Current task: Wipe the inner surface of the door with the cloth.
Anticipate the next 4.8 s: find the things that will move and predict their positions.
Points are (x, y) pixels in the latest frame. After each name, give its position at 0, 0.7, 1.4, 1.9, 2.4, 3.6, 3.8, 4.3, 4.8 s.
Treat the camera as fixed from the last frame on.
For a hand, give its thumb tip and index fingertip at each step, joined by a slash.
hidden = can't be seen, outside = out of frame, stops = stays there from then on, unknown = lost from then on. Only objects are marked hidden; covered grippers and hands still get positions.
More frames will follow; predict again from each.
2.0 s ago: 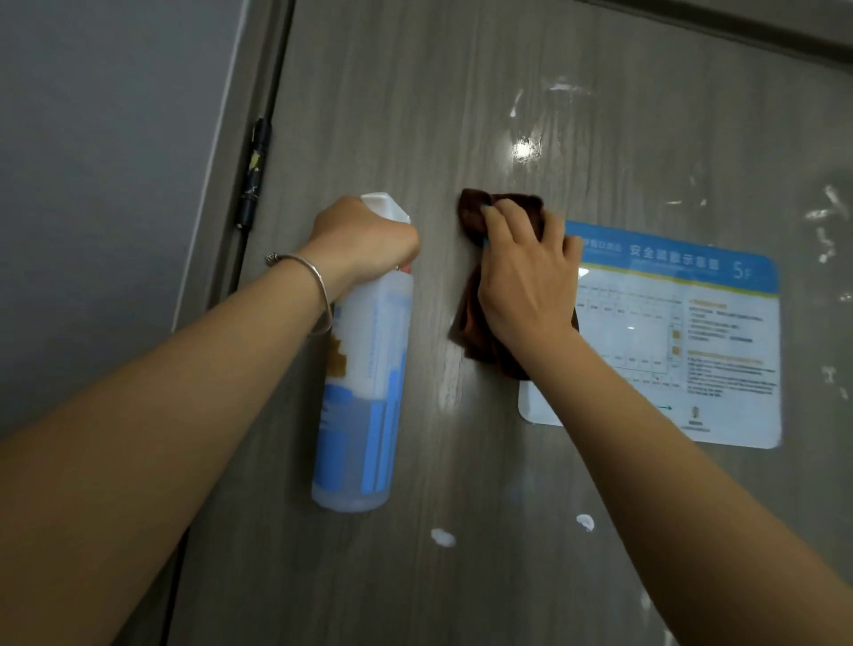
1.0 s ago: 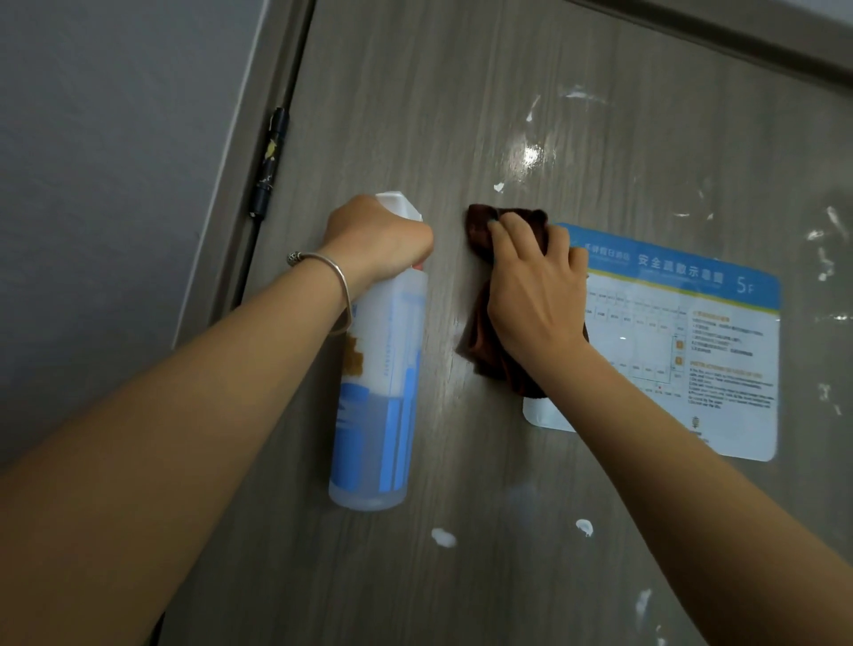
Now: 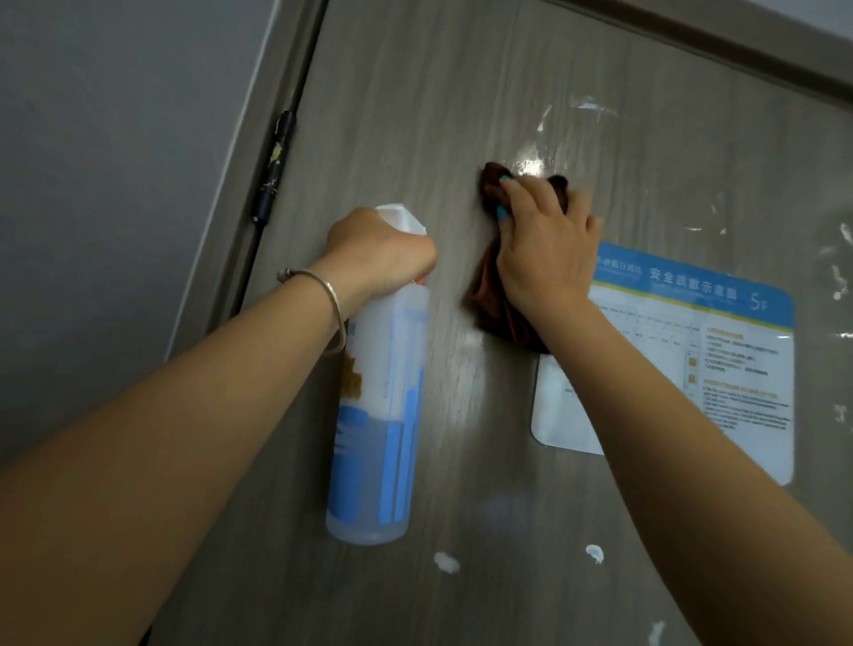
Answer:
white and blue spray bottle: (381, 386) (328, 548) (285, 564) (328, 454) (316, 545) (358, 375) (372, 344) (426, 277) (433, 270)
dark brown cloth: (524, 256) (489, 592) (515, 381) (507, 367) (510, 633) (500, 204) (501, 139) (592, 133) (604, 121)
left hand: (417, 273)/(413, 272) (398, 389)/(388, 347) (362, 376)/(340, 341) (375, 317)/(359, 298) (391, 366)/(370, 314) (413, 232)/(398, 220) (429, 212)/(409, 200) (478, 187)/(465, 184) (487, 170)/(476, 167)
right hand: (510, 210)/(512, 177) (470, 547)/(453, 483) (517, 335)/(504, 286) (503, 329)/(481, 285) (491, 581)/(451, 522) (465, 195)/(460, 145) (469, 132)/(462, 84) (559, 106)/(574, 74) (570, 105)/(579, 67)

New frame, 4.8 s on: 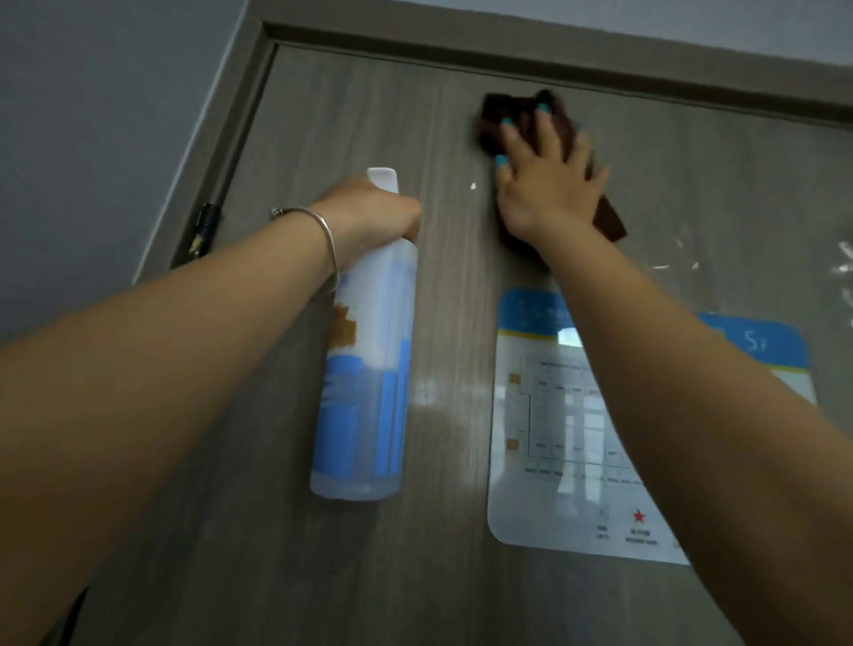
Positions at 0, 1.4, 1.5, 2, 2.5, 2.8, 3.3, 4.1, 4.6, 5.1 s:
white and blue spray bottle: (369, 341) (359, 360) (356, 363) (363, 368) (360, 371) (359, 376) (356, 386) outside (346, 518) (553, 482)
dark brown cloth: (542, 170) (494, 169) (502, 167) (498, 171) (497, 171) (497, 165) (495, 192) (415, 404) (615, 255) (665, 255)
left hand: (412, 234)/(403, 231) (393, 248)/(372, 240) (388, 251)/(373, 247) (383, 246)/(378, 246) (385, 247)/(378, 248) (385, 247)/(379, 247) (381, 263)/(373, 266) (276, 404)/(278, 415) (463, 316)/(419, 332) (605, 322)/(597, 337)
right hand: (502, 160)/(508, 124) (478, 171)/(464, 130) (489, 169)/(477, 128) (483, 175)/(467, 135) (483, 175)/(464, 135) (484, 168)/(466, 130) (463, 190)/(464, 151) (386, 424)/(374, 373) (592, 261)/(579, 218) (643, 259)/(626, 217)

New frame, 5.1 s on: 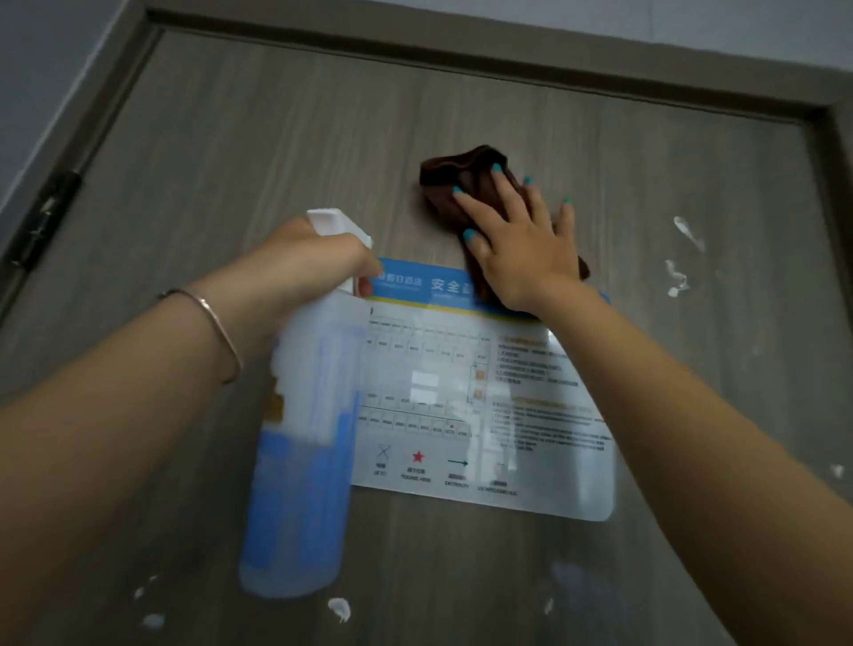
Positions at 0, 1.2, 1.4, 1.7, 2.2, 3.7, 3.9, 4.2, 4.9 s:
white and blue spray bottle: (312, 413) (353, 405) (386, 408) (510, 440) (610, 458) (553, 484) (552, 480) (556, 479) (573, 478)
dark brown cloth: (496, 224) (591, 214) (519, 222) (679, 246) (687, 215) (729, 267) (748, 257) (717, 309) (687, 296)
left hand: (381, 274)/(368, 287) (398, 280)/(396, 281) (430, 288)/(431, 301) (556, 316)/(546, 322) (630, 335)/(636, 342) (598, 349)/(590, 361) (601, 351)/(585, 360) (599, 343)/(586, 348) (612, 344)/(598, 349)
right hand: (471, 227)/(461, 187) (561, 218)/(571, 175) (489, 221)/(491, 179) (658, 240)/(672, 197) (668, 209)/(678, 163) (707, 250)/(704, 214) (713, 238)/(714, 203) (684, 284)/(684, 247) (658, 273)/(664, 231)

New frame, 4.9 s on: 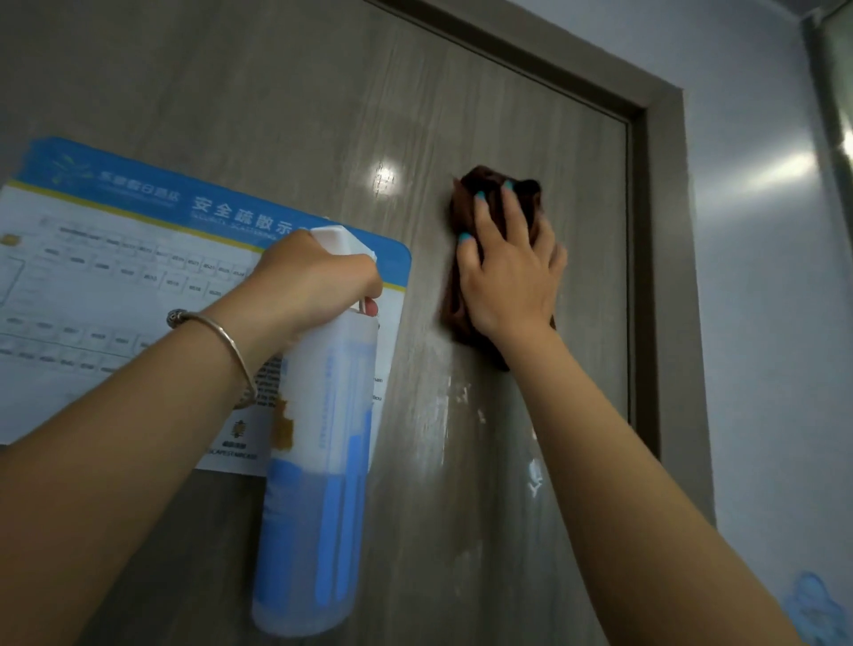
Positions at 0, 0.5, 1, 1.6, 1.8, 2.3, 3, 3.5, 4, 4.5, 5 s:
white and blue spray bottle: (321, 440) (322, 443) (329, 435) (320, 434) (308, 486) (308, 518) (316, 515) (327, 542) (351, 596) outside (352, 633)
dark brown cloth: (496, 264) (478, 261) (557, 302) (592, 351) (464, 373) (575, 430) (535, 518) (541, 573) (553, 587) (561, 598) (508, 483)
left hand: (379, 292)/(382, 302) (383, 299)/(390, 310) (377, 295)/(376, 310) (380, 302)/(372, 306) (385, 341)/(389, 350) (373, 359)/(378, 369) (372, 352)/(372, 351) (387, 386)/(387, 381) (423, 412)/(430, 422) (454, 464)/(458, 464) (406, 440)/(408, 446)
right hand: (469, 235)/(483, 193) (451, 234)/(448, 191) (533, 260)/(550, 228) (573, 314)/(590, 281) (432, 343)/(448, 297) (553, 388)/(579, 352) (509, 473)/(531, 427) (514, 539)/(524, 483) (523, 554)/(533, 498) (530, 579)/(535, 515) (477, 442)/(504, 398)

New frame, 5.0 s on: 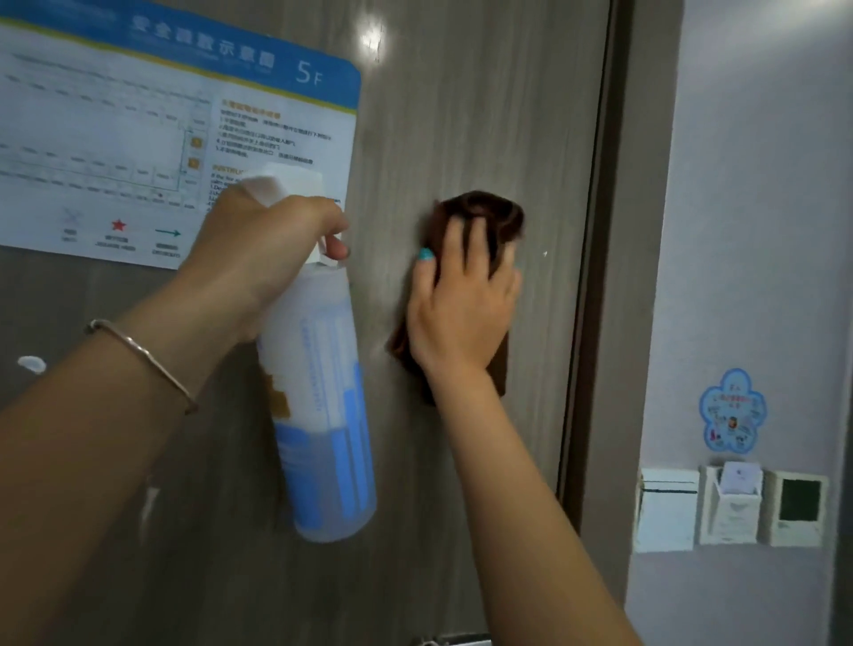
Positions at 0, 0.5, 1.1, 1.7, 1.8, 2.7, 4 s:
white and blue spray bottle: (313, 364) (215, 357) (309, 387) (303, 385) (269, 388) outside outside
dark brown cloth: (462, 293) (526, 314) (545, 331) (529, 379) (527, 375) (233, 398) outside
left hand: (343, 221)/(349, 232) (255, 222)/(283, 196) (349, 227)/(342, 266) (316, 192)/(327, 223) (254, 173)/(283, 212) outside outside
right hand: (432, 255)/(461, 221) (509, 270)/(538, 243) (530, 299)/(549, 267) (511, 350)/(524, 312) (507, 340)/(523, 303) (201, 371)/(226, 328) outside

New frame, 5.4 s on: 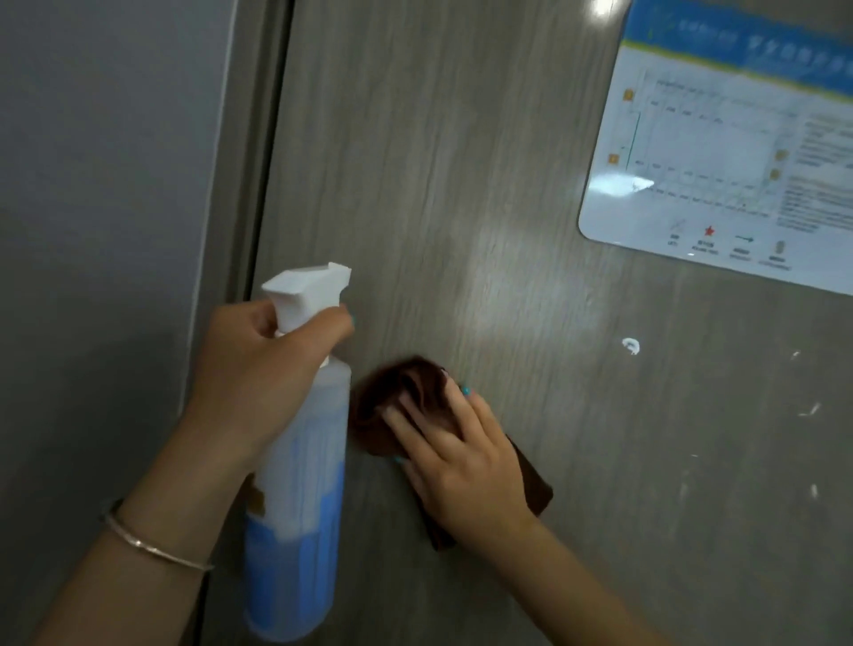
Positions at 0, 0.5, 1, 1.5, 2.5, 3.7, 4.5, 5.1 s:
white and blue spray bottle: (299, 459) (232, 479) (254, 545) (232, 535) outside (296, 571) (416, 500) (384, 497)
dark brown cloth: (441, 446) (482, 215) (406, 513) (458, 277) (467, 387) (515, 570) (587, 489) (624, 467)
left hand: (357, 321)/(341, 332) (278, 329)/(265, 340) (275, 396)/(268, 410) (271, 368)/(258, 397) (250, 464)/(225, 488) (357, 456)/(318, 440) (455, 389)/(459, 387) (423, 404)/(434, 379)
right hand: (403, 438)/(393, 395) (443, 192)/(451, 146) (376, 504)/(364, 466) (424, 261)/(428, 211) (437, 369)/(439, 327) (481, 548)/(481, 507) (565, 466)/(566, 424) (601, 441)/(606, 397)

